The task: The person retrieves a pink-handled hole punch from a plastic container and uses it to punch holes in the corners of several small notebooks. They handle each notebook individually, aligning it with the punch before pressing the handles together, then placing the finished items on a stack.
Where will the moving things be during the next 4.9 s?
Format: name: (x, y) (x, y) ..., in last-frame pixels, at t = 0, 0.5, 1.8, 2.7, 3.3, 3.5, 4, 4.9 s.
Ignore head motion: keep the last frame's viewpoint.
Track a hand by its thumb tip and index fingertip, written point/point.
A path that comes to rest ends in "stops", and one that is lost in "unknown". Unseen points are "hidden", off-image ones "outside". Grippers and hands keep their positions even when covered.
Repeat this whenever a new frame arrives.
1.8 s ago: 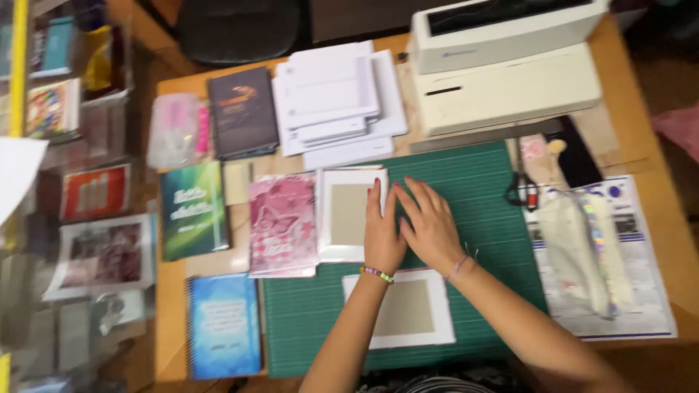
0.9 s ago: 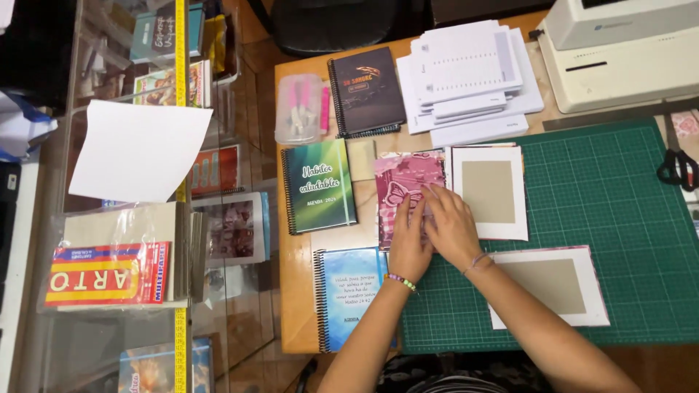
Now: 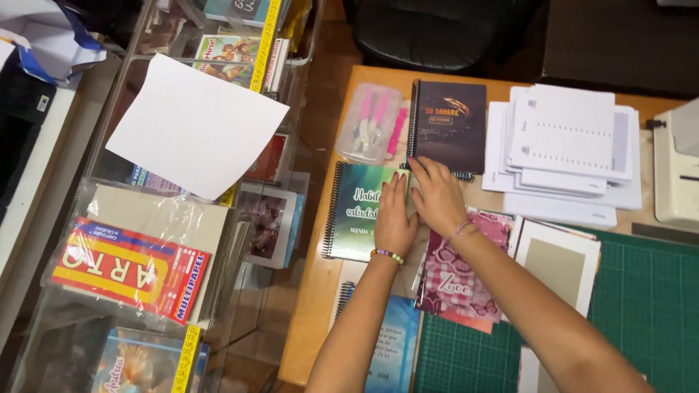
clear plastic case with pink handle: (371, 122) (371, 122) (369, 109) (467, 240) (590, 367) (634, 370) outside (676, 315)
pink-handled metal hole punch: (369, 124) (369, 124) (364, 112) (463, 240) (605, 378) (661, 388) outside outside
left hand: (416, 216)/(404, 176) (394, 170)/(380, 135) (386, 146)/(356, 114) (472, 296)/(447, 242) outside/(581, 351) outside/(626, 352) (678, 370)/outside (678, 353)/outside
right hand: (415, 190)/(410, 161) (396, 140)/(393, 115) (380, 110)/(392, 87) (485, 237)/(501, 224) (604, 387)/(612, 372) outside outside (678, 352)/(677, 359)

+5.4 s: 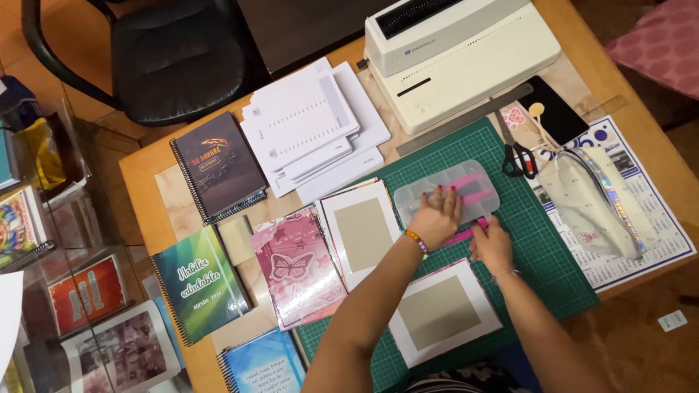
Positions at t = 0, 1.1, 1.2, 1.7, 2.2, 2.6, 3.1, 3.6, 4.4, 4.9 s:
clear plastic case with pink handle: (447, 201) (444, 204) (444, 204) (448, 205) (448, 205) (448, 205) (451, 211) (453, 211) (462, 209) (459, 209)
pink-handled metal hole punch: (444, 196) (444, 196) (444, 196) (444, 196) (444, 196) (444, 196) (440, 215) (458, 206) (527, 184) (504, 191)
left hand: (453, 216)/(462, 198) (406, 141)/(402, 127) (401, 143)/(398, 115) (427, 224)/(410, 186) (420, 240)/(403, 196) (419, 236)/(401, 195) (421, 236)/(402, 196) (422, 233)/(400, 197) (421, 230)/(441, 212) (447, 240)/(450, 210)
right hand: (473, 224)/(478, 228) (472, 228)/(479, 237) (472, 228)/(480, 240) (450, 223)/(442, 204) (439, 232)/(417, 200) (436, 235)/(416, 204) (440, 235)/(423, 205) (453, 228)/(438, 187) (556, 162)/(557, 162) (510, 171)/(524, 170)

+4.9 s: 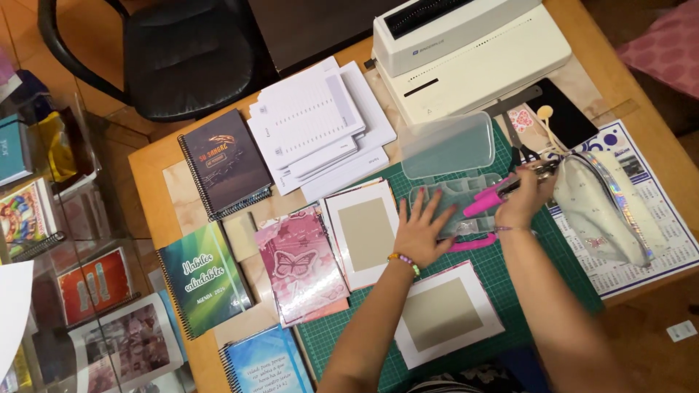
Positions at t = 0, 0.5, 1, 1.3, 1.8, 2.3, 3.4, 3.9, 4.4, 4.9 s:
clear plastic case with pink handle: (461, 207) (449, 220) (459, 208) (468, 197) stops
pink-handled metal hole punch: (506, 188) (470, 201) (494, 195) (499, 199) (452, 235) (426, 232) (440, 228) (427, 235) (422, 230) (416, 236)
left hand: (448, 238)/(452, 209) (456, 249)/(439, 193) (460, 242)/(459, 200) (464, 226)/(465, 185) (438, 270)/(475, 271) (443, 265)/(442, 272) (446, 288)/(415, 249) (445, 284)/(440, 294) (445, 268)/(439, 274) (453, 299)/(453, 264)
right hand: (513, 169)/(527, 168) (451, 205)/(462, 195) (494, 189)/(503, 180) (502, 189)/(510, 179) (468, 196)/(440, 203) (432, 233)/(429, 230) (412, 239)/(418, 224) (429, 241)/(425, 223) (404, 244)/(411, 220) (409, 254)/(415, 219)

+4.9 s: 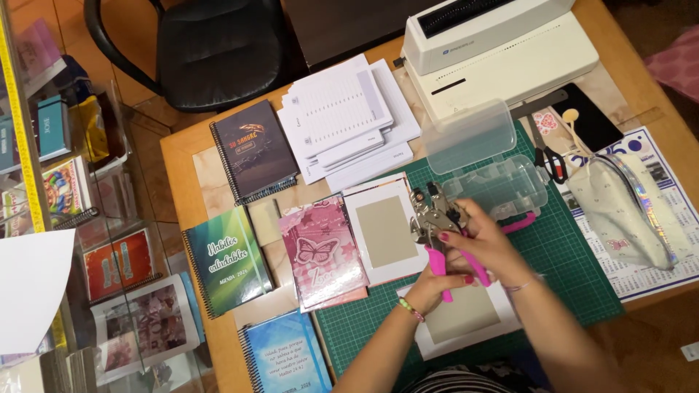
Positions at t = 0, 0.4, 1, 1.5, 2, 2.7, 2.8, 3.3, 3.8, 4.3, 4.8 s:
pink-handled metal hole punch: (439, 227) (451, 219) (446, 224) (459, 229) (482, 257) (484, 269) (485, 266) (500, 268) (484, 262) (461, 228) (461, 209)
white-bordered notebook cover with grey centre: (462, 308) (462, 308) (462, 308) (462, 308) (455, 309) (456, 312) (455, 313) (451, 308) (427, 297) (394, 253) (397, 243)
left hand: (479, 283)/(479, 251) (446, 246)/(453, 245) (409, 231)/(442, 257) (417, 246)/(418, 252) (407, 317)/(405, 295) (429, 329)/(413, 293) (435, 336)/(414, 295) (413, 314)/(396, 290) (388, 281)/(385, 267) (343, 233)/(343, 228) (396, 287)/(396, 268)
right hand: (438, 239)/(445, 206) (469, 226)/(470, 205) (459, 257)/(438, 237) (444, 276)/(461, 259) (476, 289)/(462, 259) (482, 297)/(490, 262) (483, 296)/(493, 261) (496, 295)/(493, 276) (487, 294)/(487, 278) (470, 264)/(452, 225) (474, 239)/(467, 219)

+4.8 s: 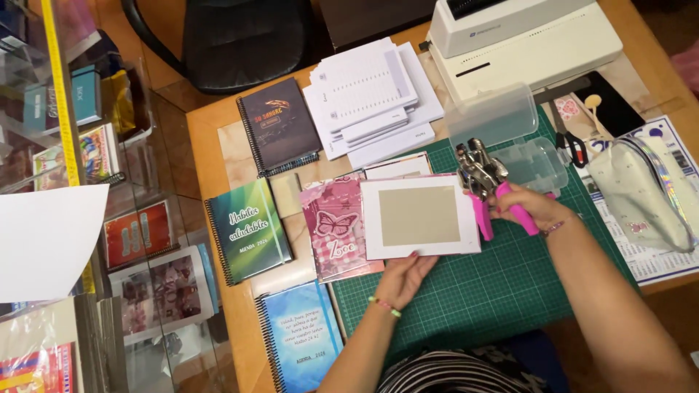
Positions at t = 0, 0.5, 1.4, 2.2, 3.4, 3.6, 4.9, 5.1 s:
pink-handled metal hole punch: (485, 183) (498, 201) (480, 216) (467, 189) (470, 189) (471, 189) (468, 192) (466, 191)
white-bordered notebook cover with grey centre: (419, 215) (368, 208) (368, 192) (375, 169) (418, 185) (417, 185) (378, 181) (375, 183)
left hand: (420, 254)/(420, 236) (390, 227)/(385, 215) (416, 208)/(406, 199) (418, 189)/(413, 179) (437, 197)/(439, 202) (438, 196)/(436, 199) (422, 189)/(429, 188) (423, 201)/(423, 195)
right hand: (498, 212)/(491, 193) (496, 237)/(471, 216) (484, 254)/(461, 236) (463, 227)/(458, 217) (469, 222)/(454, 203) (470, 223)/(456, 207) (460, 222)/(453, 205) (459, 223)/(448, 201)

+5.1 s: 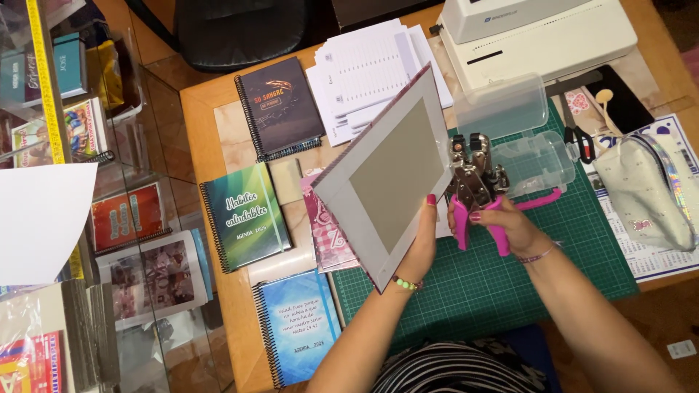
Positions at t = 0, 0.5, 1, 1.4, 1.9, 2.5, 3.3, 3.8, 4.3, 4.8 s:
pink-handled metal hole punch: (476, 187) (473, 197) (462, 198) (469, 204) (498, 187) (533, 172) (470, 208) stops
white-bordered notebook cover with grey centre: (393, 176) (395, 177) (388, 176) (375, 172) (388, 168) (419, 152) (446, 103) (447, 109) stops
left hand: (438, 196)/(436, 190) (430, 200)/(421, 186) (421, 198)/(407, 186) (408, 190)/(399, 185) (424, 192)/(412, 190) (367, 172)/(375, 184) (414, 136)/(416, 150) (423, 137)/(421, 140) (431, 138)/(421, 131) (431, 141)/(422, 131)
right hand: (467, 219)/(457, 197) (460, 228)/(452, 212) (454, 223)/(453, 228) (457, 234)/(447, 209) (491, 237)/(468, 187) (515, 212)/(499, 159) (475, 251)/(442, 218) (473, 247)/(443, 223) (477, 244)/(448, 209) (476, 245)/(445, 206)

